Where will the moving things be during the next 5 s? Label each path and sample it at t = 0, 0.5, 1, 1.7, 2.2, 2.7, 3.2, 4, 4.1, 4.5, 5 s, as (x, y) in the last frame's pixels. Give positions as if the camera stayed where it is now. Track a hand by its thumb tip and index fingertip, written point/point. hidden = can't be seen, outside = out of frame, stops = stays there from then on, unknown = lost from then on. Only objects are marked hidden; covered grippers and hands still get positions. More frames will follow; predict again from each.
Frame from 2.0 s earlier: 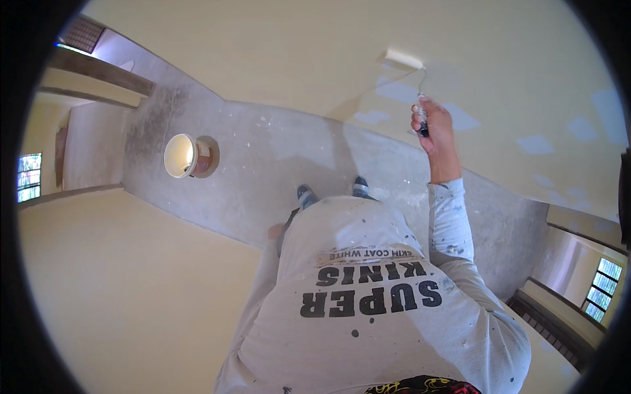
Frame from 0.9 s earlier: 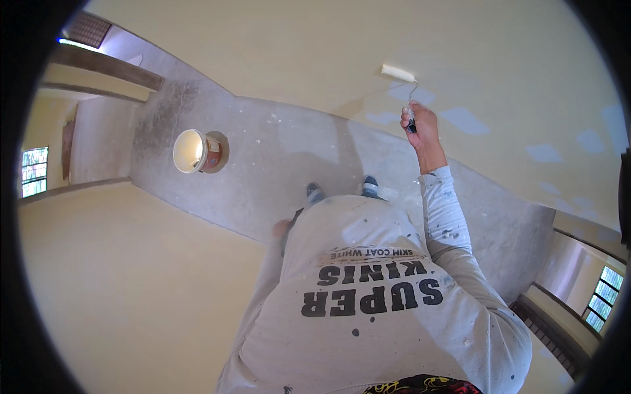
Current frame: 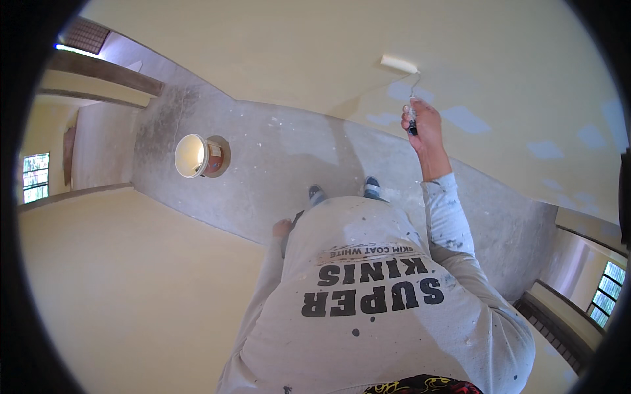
small paint roller: (414, 85) (424, 81) (428, 82) (430, 83) (431, 95) (453, 90) (438, 98) (434, 84) (429, 82) (428, 82) (429, 97)
right hand: (416, 101)/(411, 100) (422, 99)/(417, 96) (427, 99)/(421, 96) (432, 102)/(427, 98) (431, 107)/(427, 107) (455, 111)/(449, 106) (435, 113)/(430, 112) (434, 100)/(428, 99) (431, 99)/(426, 99) (427, 97)/(422, 97) (428, 111)/(424, 111)

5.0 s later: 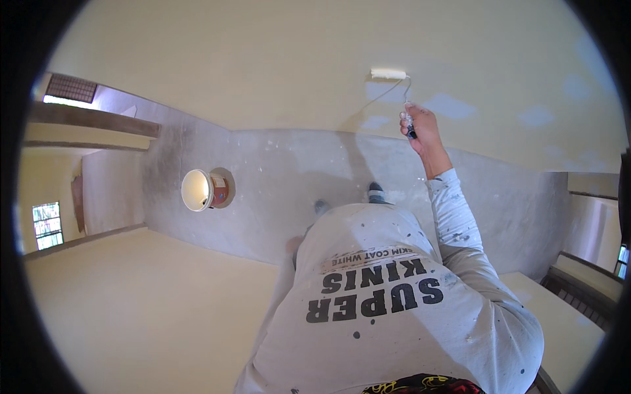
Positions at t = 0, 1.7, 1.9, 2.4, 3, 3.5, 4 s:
small paint roller: (407, 92) (424, 88) (415, 92) (409, 91) (411, 82) (399, 92) (416, 91)
right hand: (409, 106)/(405, 107) (428, 105)/(422, 104) (415, 104)/(411, 104) (410, 102)/(406, 103) (411, 94)/(405, 93) (396, 103)/(393, 103) (422, 107)/(415, 103)

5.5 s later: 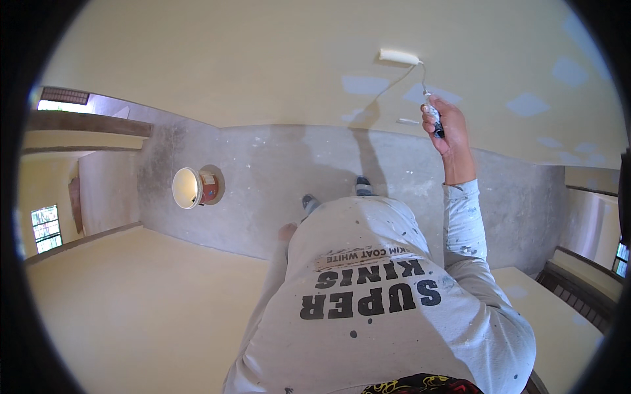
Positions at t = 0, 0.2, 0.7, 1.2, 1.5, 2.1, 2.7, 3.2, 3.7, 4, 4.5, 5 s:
small paint roller: (423, 84) (425, 77) (435, 85) (431, 76) (427, 73) (408, 88) (404, 82) (420, 76) (413, 74) (412, 77) (414, 73) (411, 89)
left hand: (294, 225)/(295, 228) (295, 228)/(294, 229) (306, 227)/(303, 228) (305, 226)/(305, 228) (302, 227)/(303, 230) (305, 233)/(305, 236) (305, 236)/(303, 237) (300, 229)/(298, 232) (301, 230)/(302, 233) (299, 229)/(299, 232) (297, 228)/(294, 231) (299, 227)/(295, 228)
right hand: (434, 98)/(428, 96) (436, 97)/(429, 94) (446, 103)/(440, 102) (442, 96)/(435, 95) (439, 94)/(432, 93) (413, 103)/(410, 104) (412, 100)/(408, 100) (429, 95)/(423, 94) (422, 94)/(413, 90) (420, 95)/(411, 92) (423, 95)/(415, 93) (420, 104)/(415, 103)

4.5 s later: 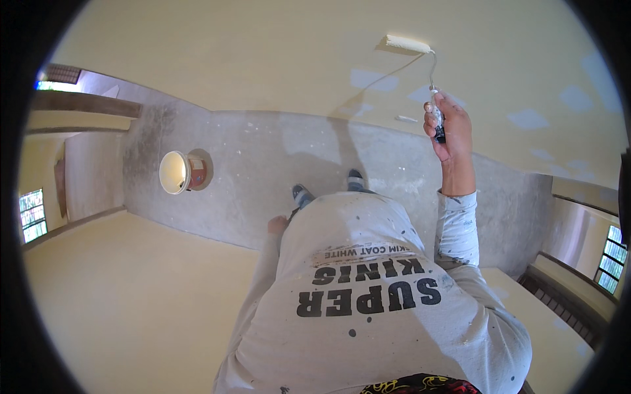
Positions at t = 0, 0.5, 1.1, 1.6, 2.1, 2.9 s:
small paint roller: (432, 75) (422, 89) (412, 104) (376, 98) (370, 100) (371, 100)
left hand: (288, 219)/(285, 221) (290, 218)/(286, 219) (290, 216)/(287, 217) (280, 242)/(282, 243) (278, 244)/(279, 244) (276, 243)/(276, 241)
right hand: (438, 97)/(430, 94) (429, 105)/(424, 103) (413, 120)/(409, 116) (374, 108)/(370, 108) stops

